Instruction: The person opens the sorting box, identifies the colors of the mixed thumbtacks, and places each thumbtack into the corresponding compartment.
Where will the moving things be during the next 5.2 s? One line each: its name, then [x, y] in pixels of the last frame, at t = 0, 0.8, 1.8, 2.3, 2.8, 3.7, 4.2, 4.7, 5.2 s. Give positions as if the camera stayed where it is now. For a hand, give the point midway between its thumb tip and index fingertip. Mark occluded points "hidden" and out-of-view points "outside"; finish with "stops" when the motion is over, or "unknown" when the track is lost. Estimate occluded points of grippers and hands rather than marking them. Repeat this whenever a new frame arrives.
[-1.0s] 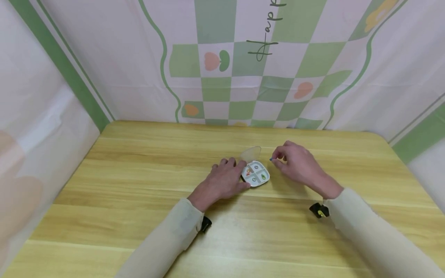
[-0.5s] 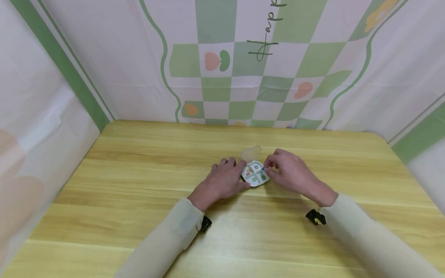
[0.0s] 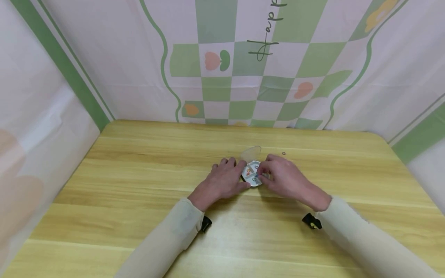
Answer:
purple thumbtack: [284, 154] [284, 154] [284, 154] [284, 154] [284, 154] [284, 157] [282, 158] [279, 162] [269, 169]
right hand: [268, 179] [268, 179] [290, 160] [294, 155] [294, 154] [296, 158] [293, 159] [289, 163] [278, 170]

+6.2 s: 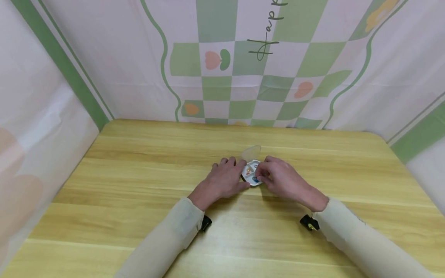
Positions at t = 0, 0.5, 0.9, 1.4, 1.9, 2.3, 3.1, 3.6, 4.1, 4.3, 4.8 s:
right hand: [268, 179] [268, 179] [273, 170] [274, 158] [272, 157] [269, 171] [259, 182] [259, 182] [261, 181] [258, 182] [261, 177]

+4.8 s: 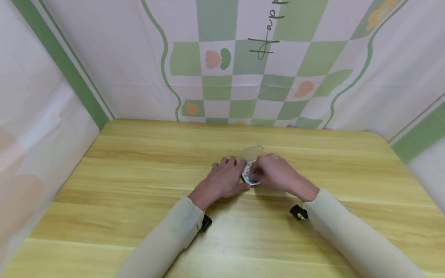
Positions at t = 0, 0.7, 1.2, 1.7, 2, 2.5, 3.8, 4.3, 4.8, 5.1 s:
right hand: [261, 177] [270, 162] [274, 158] [275, 158] [272, 161] [270, 162] [271, 172] stops

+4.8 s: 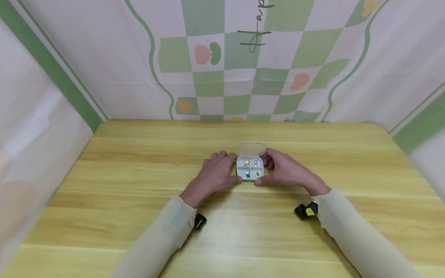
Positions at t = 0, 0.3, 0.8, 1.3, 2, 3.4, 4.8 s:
right hand: [266, 172] [266, 172] [267, 172] [266, 171] [265, 171] [263, 161] [264, 166]

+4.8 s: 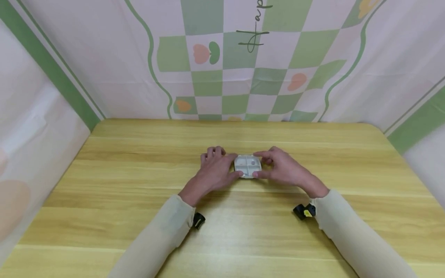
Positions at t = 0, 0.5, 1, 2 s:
white four-compartment box with clear lid: [248, 166] [247, 166] [248, 166] [243, 158]

